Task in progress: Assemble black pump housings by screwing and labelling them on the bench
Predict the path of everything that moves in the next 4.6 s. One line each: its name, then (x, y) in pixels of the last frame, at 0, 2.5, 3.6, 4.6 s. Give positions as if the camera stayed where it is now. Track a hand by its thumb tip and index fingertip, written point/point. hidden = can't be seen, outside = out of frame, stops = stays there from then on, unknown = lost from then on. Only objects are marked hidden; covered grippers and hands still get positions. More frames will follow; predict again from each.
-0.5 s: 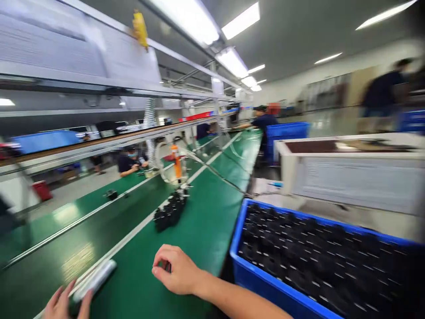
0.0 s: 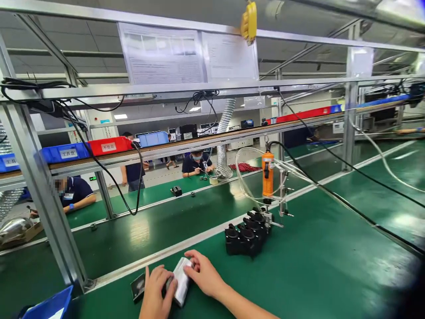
curled sheet of silver labels: (182, 279) (159, 270) stops

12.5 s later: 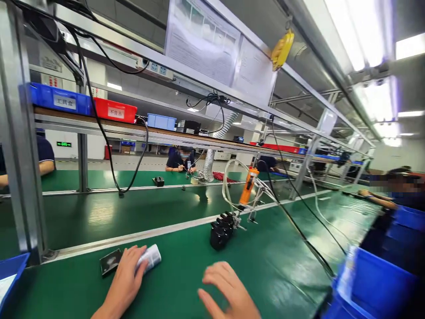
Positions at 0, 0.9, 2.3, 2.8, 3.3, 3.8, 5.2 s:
curled sheet of silver labels: (149, 258) (162, 272) hidden hidden (139, 246) stops
black pump housing: hidden hidden hidden hidden (182, 246) (154, 271) (154, 266)
black pump housing: (218, 237) (218, 237) (218, 237) (218, 242) (196, 265) (202, 252) (202, 252)
black pump housing: (224, 229) (224, 229) (224, 229) (225, 229) (210, 256) (218, 247) (218, 247)
left hand: (145, 263)/(147, 250) (155, 259)/(154, 271) unknown

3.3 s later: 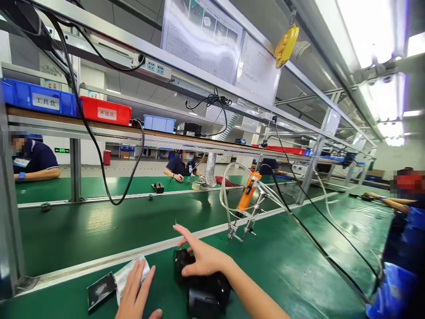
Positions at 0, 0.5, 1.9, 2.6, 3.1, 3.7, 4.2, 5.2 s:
black pump housing: (184, 268) (151, 302) (151, 297) (151, 296) (150, 297) (151, 297) (152, 298) outside
black pump housing: hidden (177, 264) (177, 264) (177, 264) (177, 264) (177, 264) (177, 264) (151, 301)
black pump housing: (203, 300) (214, 292) stops
black pump housing: (219, 285) (234, 280) stops
left hand: (149, 299)/(155, 270) (153, 317)/(146, 268) (154, 294)/(150, 277) (154, 292)/(150, 278) (155, 293)/(150, 278) (154, 292)/(149, 277) (154, 315)/(151, 282) (154, 308)/(148, 271)
right hand: (188, 278)/(176, 226) (194, 290)/(179, 244) (175, 283)/(172, 257) (162, 294)/(168, 261) (157, 302)/(166, 262) (159, 307)/(162, 266) outside/(167, 256) (168, 290)/(168, 279)

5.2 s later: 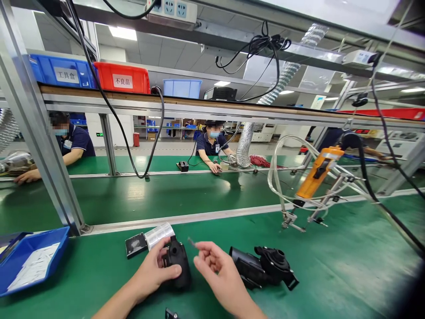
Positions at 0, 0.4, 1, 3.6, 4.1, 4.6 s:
curled sheet of silver labels: (159, 235) (159, 235) (159, 235) hidden hidden (165, 242)
black pump housing: (177, 264) (178, 266) (177, 265) outside outside outside
right hand: (193, 260)/(193, 249) (185, 266)/(195, 280) (183, 272)/(189, 283) outside outside outside

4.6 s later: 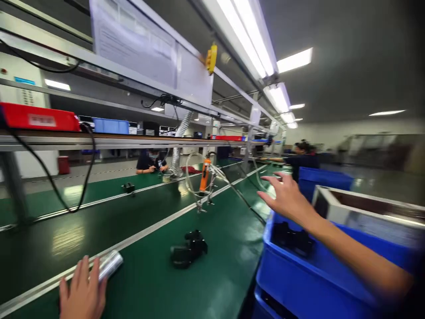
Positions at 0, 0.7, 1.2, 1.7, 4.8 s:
curled sheet of silver labels: (106, 268) (122, 285) (116, 287) (117, 299) (103, 263)
black pump housing: (182, 256) (182, 256) (182, 256) (182, 256) (144, 279)
left hand: (100, 276)/(98, 264) (122, 289)/(119, 268) (117, 273)/(113, 269) (117, 272)/(112, 273) unknown
right hand: (258, 193)/(260, 180) (136, 273)/(132, 266) (130, 271)/(130, 271) (132, 268)/(129, 270) (136, 294)/(144, 239)

